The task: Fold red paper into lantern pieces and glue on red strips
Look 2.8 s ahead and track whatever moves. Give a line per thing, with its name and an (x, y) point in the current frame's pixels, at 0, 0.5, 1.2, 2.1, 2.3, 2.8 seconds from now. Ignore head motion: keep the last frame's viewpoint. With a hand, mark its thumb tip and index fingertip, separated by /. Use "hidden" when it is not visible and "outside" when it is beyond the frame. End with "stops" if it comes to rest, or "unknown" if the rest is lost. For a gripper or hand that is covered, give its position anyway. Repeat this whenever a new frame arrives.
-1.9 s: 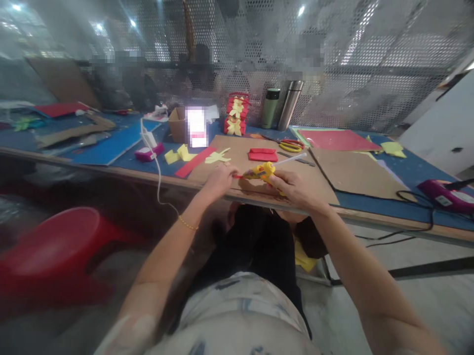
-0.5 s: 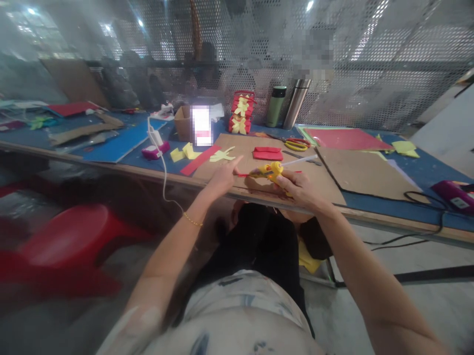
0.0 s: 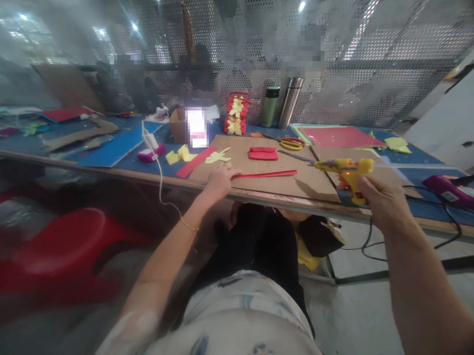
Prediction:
yellow hot glue gun: (353, 172) (371, 170) (370, 176) stops
left hand: (229, 175)/(242, 177) (232, 173)/(241, 178) (236, 172)/(239, 179) (250, 175)/(264, 176) (251, 175)/(261, 178) (250, 175)/(260, 178)
right hand: (349, 176)/(349, 191) (371, 179)/(373, 184) (285, 173)/(279, 171) (284, 177)/(277, 180) (293, 170)/(282, 168) (293, 175)/(288, 177)

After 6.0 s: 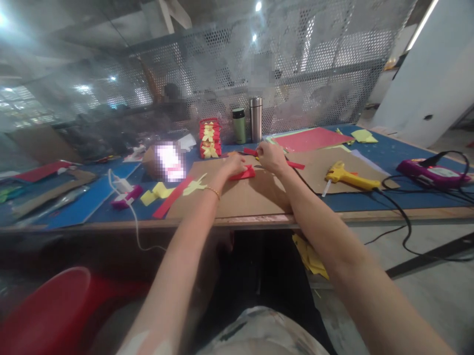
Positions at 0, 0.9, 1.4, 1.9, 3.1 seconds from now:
yellow hot glue gun: (346, 177) (346, 177) (339, 171) (346, 174) (271, 169)
narrow folded red paper strip: (277, 159) (286, 174) (278, 181) stops
folded red paper pouch: (242, 173) (235, 174) (229, 177) stops
left hand: (244, 169)/(245, 171) (237, 168)/(235, 171) (232, 172)/(229, 173) (239, 163)/(242, 169) (281, 199)/(268, 202)
right hand: (261, 153)/(256, 155) (264, 177)/(261, 180) (344, 171)/(342, 174) (354, 180)/(350, 180) (273, 171)/(278, 182)

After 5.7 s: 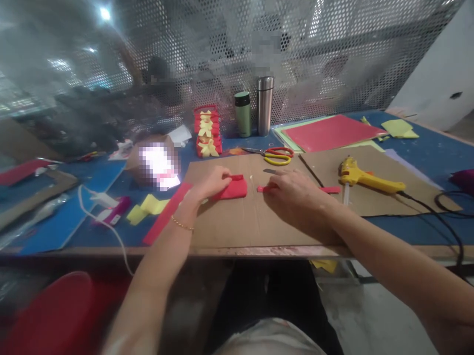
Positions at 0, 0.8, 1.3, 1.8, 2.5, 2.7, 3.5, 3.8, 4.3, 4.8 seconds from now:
narrow folded red paper strip: (298, 189) (292, 186) (287, 190) (291, 196) (293, 200) (294, 201) (294, 202) (299, 194) (270, 184) (268, 187)
folded red paper pouch: (230, 187) (243, 188) (251, 187) (251, 188) (252, 188) (252, 189) (253, 186) (251, 185) (252, 186) (254, 191)
left hand: (228, 179)/(230, 184) (235, 181)/(247, 180) (255, 190)/(258, 181) (258, 199)/(259, 185) (260, 199)/(259, 186) (260, 199)/(260, 186) (263, 195)/(256, 187) (259, 194)/(258, 182) (259, 198)/(260, 181) (261, 201)/(262, 188)
right hand: (270, 190)/(273, 194) (268, 179)/(276, 186) (261, 176)/(271, 182) (263, 176)/(273, 185) (263, 178)/(272, 186) (263, 178)/(271, 184) (263, 179)/(268, 187) (267, 173)/(274, 179) (276, 182)/(278, 188) (271, 186)/(274, 190)

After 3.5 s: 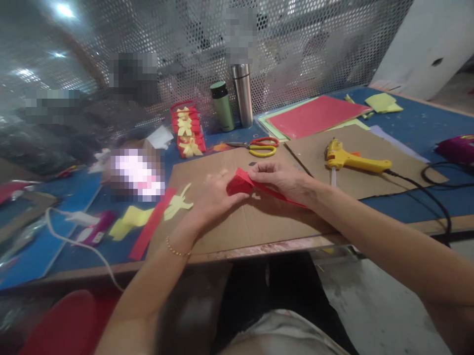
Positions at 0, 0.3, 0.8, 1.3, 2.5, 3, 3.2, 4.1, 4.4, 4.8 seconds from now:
narrow folded red paper strip: (280, 196) (284, 187) (256, 180) (255, 183) (319, 182) (313, 181) (312, 182) (304, 182) stops
folded red paper pouch: (238, 184) (235, 183) (236, 185) (239, 190) (239, 195) stops
left hand: (249, 193)/(242, 184) (246, 192)/(243, 179) (245, 196)/(245, 178) (247, 199)/(248, 185) (240, 189)/(243, 187) (236, 189)/(242, 183) (237, 189)/(242, 183) (229, 182)/(235, 183) (230, 185)/(235, 190) (234, 186)/(239, 184)
right hand: (244, 178)/(252, 184) (248, 170)/(257, 175) (260, 177)/(263, 183) (257, 181)/(260, 186) (249, 186)/(255, 189) (250, 184)/(249, 186) (251, 185)/(248, 185) stops

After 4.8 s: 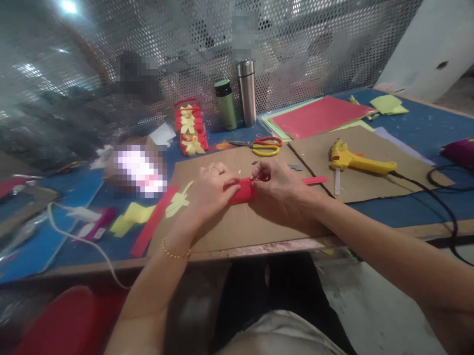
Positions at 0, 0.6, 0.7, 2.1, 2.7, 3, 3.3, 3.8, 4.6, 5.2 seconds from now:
narrow folded red paper strip: (311, 180) (296, 168) (296, 167) (298, 139) (301, 143) (305, 138) (309, 149) (267, 222) (235, 219) (244, 215)
left hand: (237, 184)/(242, 183) (240, 183)/(237, 190) (240, 184)/(240, 189) (240, 181)/(243, 186) (241, 180)/(240, 188) (237, 179)/(238, 185) (234, 178)/(232, 189) (233, 176)/(233, 192) (232, 173)/(232, 187) (245, 179)/(250, 185)
right hand: (254, 184)/(254, 181) (252, 184)/(253, 182) (250, 186)/(254, 184) (246, 175)/(248, 182) (243, 177)/(245, 185) (245, 173)/(247, 180) (249, 170)/(249, 180) (245, 192)/(232, 186) (242, 197)/(229, 189) (247, 174)/(252, 178)

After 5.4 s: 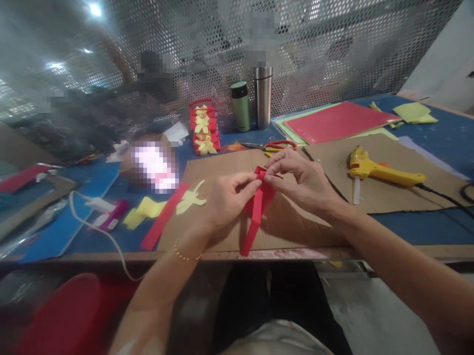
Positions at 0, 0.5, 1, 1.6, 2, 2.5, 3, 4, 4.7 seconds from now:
narrow folded red paper strip: (256, 216) (256, 219) (255, 219) (245, 208) (253, 206) (261, 204) (283, 186) (277, 141) (252, 142)
folded red paper pouch: (262, 191) (271, 193) (270, 196) (248, 179) (248, 180) (251, 186) (254, 192) (248, 200) (240, 187)
left hand: (262, 181)/(267, 187) (264, 192)/(271, 185) (265, 191)/(272, 176) (244, 174)/(250, 169) (242, 176)/(240, 160) (245, 175)/(249, 173) (254, 182)/(258, 178) (254, 180)/(250, 186) (243, 167)/(238, 172)
right hand: (262, 176)/(267, 183) (267, 170)/(274, 182) (264, 168)/(274, 178) (254, 197)/(247, 193) (254, 200)/(253, 202) (262, 191)/(259, 202) (266, 185)/(261, 184) (304, 136)/(301, 155) (267, 154)/(271, 148)

